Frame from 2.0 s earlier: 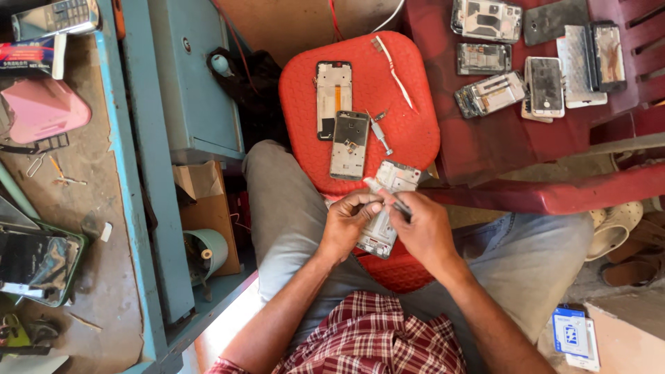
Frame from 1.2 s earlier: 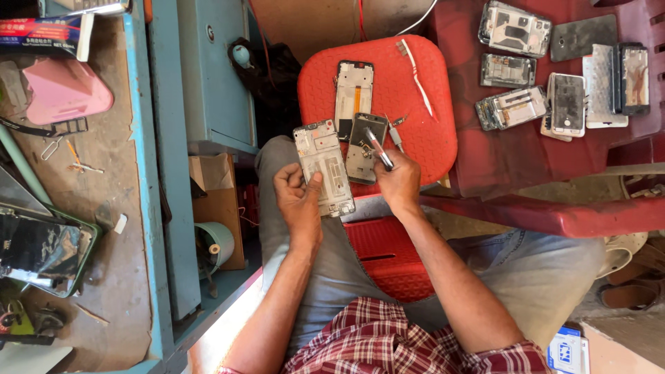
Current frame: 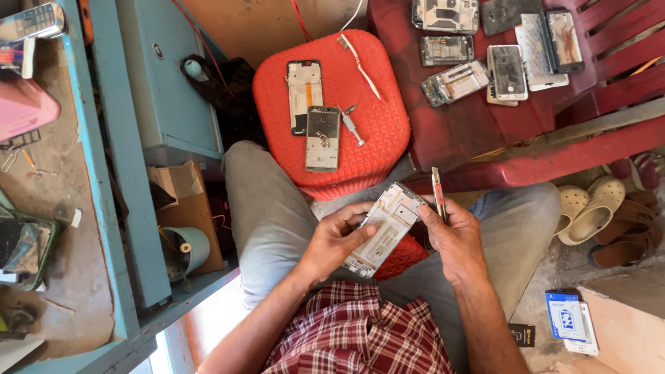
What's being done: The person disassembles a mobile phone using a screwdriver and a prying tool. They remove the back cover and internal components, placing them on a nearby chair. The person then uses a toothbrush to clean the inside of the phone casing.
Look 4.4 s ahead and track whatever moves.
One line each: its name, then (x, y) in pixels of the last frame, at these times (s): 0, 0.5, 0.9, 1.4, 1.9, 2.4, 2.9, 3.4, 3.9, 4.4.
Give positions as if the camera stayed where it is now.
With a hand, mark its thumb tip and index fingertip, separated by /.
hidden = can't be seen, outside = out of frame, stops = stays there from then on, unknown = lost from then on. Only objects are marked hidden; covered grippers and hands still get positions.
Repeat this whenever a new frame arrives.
silver phone chassis: (384, 230) (377, 217) (372, 211) (364, 208) (368, 215) (366, 209) (364, 208) (372, 208) (392, 198) (380, 178)
slim metal utility knife: (439, 197) (408, 233) (383, 229) (387, 228) (388, 227) (371, 228) (369, 227) (416, 207) (442, 182) (392, 223)
left hand: (372, 228)/(377, 208) (366, 217)/(366, 206) (364, 216)/(356, 211) (358, 218)/(354, 208) (361, 217)/(358, 211) (361, 216)/(351, 215) (359, 216)/(349, 215) (358, 214)/(356, 206) (355, 207)/(361, 201) (350, 201)/(359, 191)
right hand: (423, 209)/(419, 200) (408, 234)/(408, 224) (385, 237)/(381, 213) (391, 236)/(391, 211) (393, 238)/(390, 211) (373, 237)/(373, 219) (370, 236)/(369, 217) (402, 220)/(403, 219) (437, 194)/(444, 174) (399, 238)/(391, 220)

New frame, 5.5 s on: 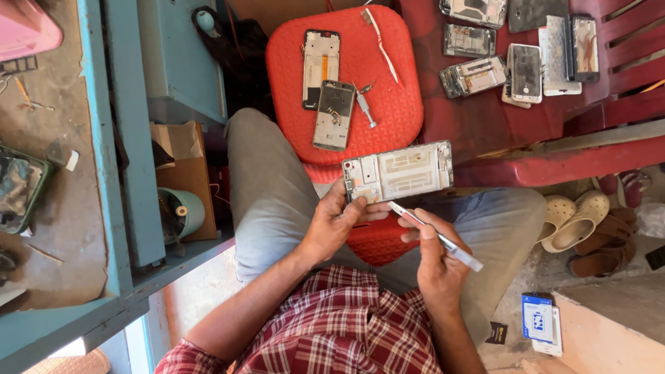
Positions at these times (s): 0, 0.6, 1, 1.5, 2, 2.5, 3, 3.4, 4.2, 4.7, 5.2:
silver phone chassis: (398, 172) (404, 183) (397, 171) (399, 170) (395, 170) (395, 176) (395, 176) (396, 176) (395, 184) (393, 189) (393, 191)
slim metal utility knife: (434, 236) (433, 221) (431, 223) (424, 229) (422, 227) (418, 226) (423, 217) (424, 216) (443, 217) (434, 217) (434, 216)
left hand: (361, 198)/(370, 181) (365, 202)/(377, 188) (362, 194)/(371, 179) (367, 195)/(376, 179) (367, 195)/(374, 178) (361, 192)/(369, 175) (361, 191)/(370, 174) (360, 191)/(369, 176) (352, 188)/(342, 161) stops
right hand: (427, 227)/(421, 211) (426, 219)/(422, 207) (418, 217)/(424, 210) (407, 217)/(416, 211) (405, 217)/(413, 209) (401, 219)/(404, 206) (408, 214)/(407, 204) (410, 211)/(410, 203) (432, 215)/(434, 205) (423, 218)/(423, 208) (424, 218)/(426, 207)

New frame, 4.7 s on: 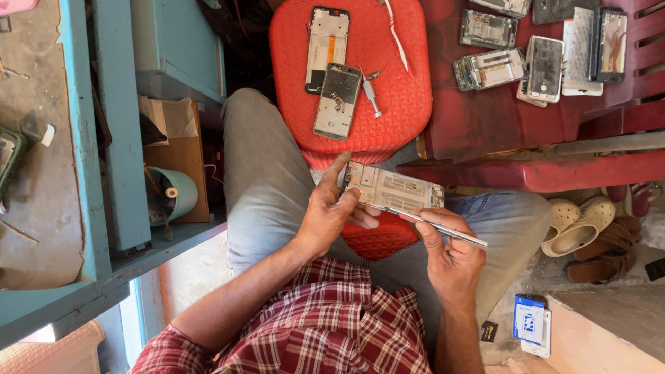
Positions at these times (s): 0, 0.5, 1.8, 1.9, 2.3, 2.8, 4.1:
silver phone chassis: (394, 191) (394, 193) (409, 194) (411, 195) (396, 226) (375, 241) (370, 252)
slim metal utility knife: (434, 225) (434, 225) (476, 239) (475, 240) (475, 235) (455, 246) (435, 244)
left hand: (353, 189)/(345, 155) (354, 188)/(346, 155) (367, 201)/(360, 152) (367, 202)/(362, 153) (370, 210)/(387, 159) (382, 226)/(382, 190) (389, 240)/(398, 200)
right hand: (423, 226)/(424, 215) (424, 226)/(426, 214) (453, 231)/(464, 223) (449, 232)/(454, 222) (451, 230)/(453, 214) (434, 239)/(438, 227) (419, 239)/(418, 227)

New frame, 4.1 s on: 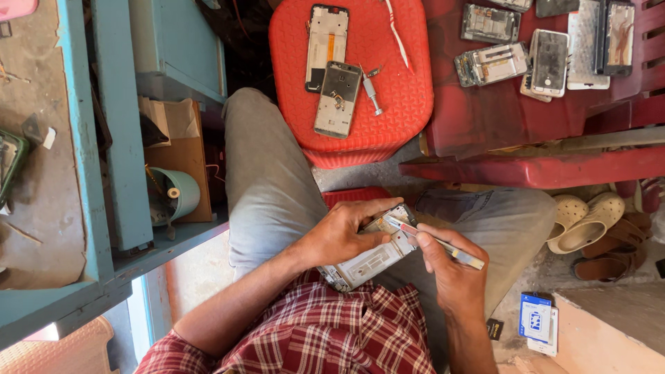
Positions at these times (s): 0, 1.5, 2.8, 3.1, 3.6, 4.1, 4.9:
slim metal utility knife: (437, 242) (436, 244) (436, 244) (436, 245) (438, 243) (439, 243) (453, 236)
right hand: (422, 237)/(420, 225) (421, 242)/(419, 231) (422, 240)/(421, 228) (423, 239)/(421, 229) (425, 239)/(422, 228) (427, 238)/(423, 228) (437, 234)/(432, 226)

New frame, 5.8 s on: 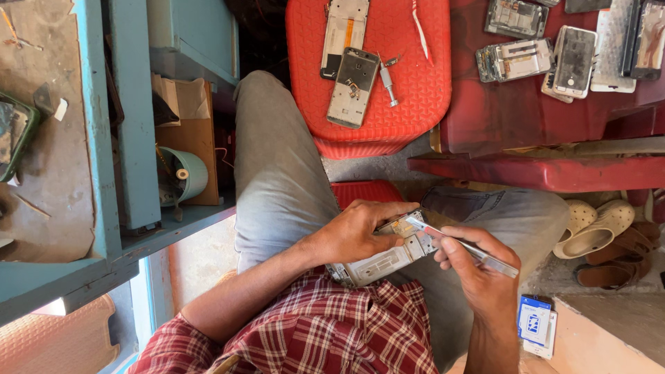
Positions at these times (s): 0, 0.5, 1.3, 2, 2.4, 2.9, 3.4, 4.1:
silver phone chassis: (382, 251) (386, 253) (390, 256) (390, 265) (389, 265) (394, 270) (392, 270) (424, 169)
slim metal utility knife: (462, 245) (462, 263) (467, 258) (473, 246) (468, 276) (474, 280) (474, 271) (543, 218)
left hand: (402, 244)/(417, 202) (404, 244)/(412, 214) (409, 253)/(421, 223) (410, 262)/(426, 236) (409, 263)/(425, 236) (412, 269)/(430, 243) (412, 272)/(426, 253) (429, 154)/(427, 131)
right hand: (447, 241)/(445, 228) (439, 259)/(442, 245) (441, 260)/(439, 245) (452, 254)/(444, 241) (444, 276)/(440, 254) (449, 281)/(443, 258) (450, 274)/(445, 254) (534, 206)/(526, 191)

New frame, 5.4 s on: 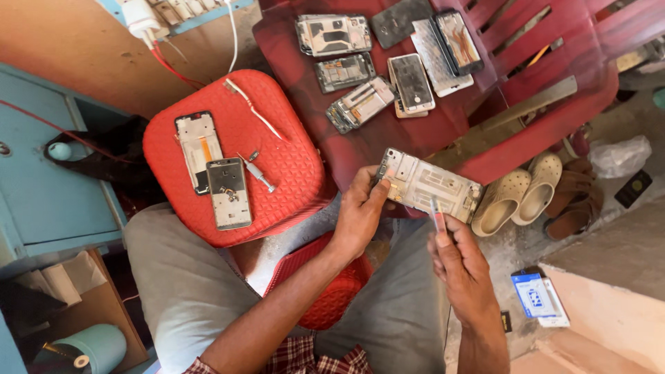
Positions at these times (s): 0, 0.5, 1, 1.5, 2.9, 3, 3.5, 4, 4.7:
slim metal utility knife: (441, 226) (453, 228) (430, 212) (420, 205) (422, 222) (420, 221) (437, 224) (427, 209) (458, 214)
left hand: (386, 179)/(390, 175) (388, 185)/(386, 179) (393, 193)/(385, 188) (393, 191)/(389, 172) (389, 193)/(393, 185) (389, 193)/(393, 184) (385, 189)/(382, 173) (388, 189)/(385, 171) (392, 191)/(385, 167)
right hand: (441, 238)/(432, 220) (450, 232)/(449, 220) (436, 223)/(432, 199) (446, 227)/(424, 197) (420, 228)/(424, 210) (418, 228)/(423, 210) (425, 220)/(435, 203) (422, 218)/(423, 201) (435, 219)/(419, 199)

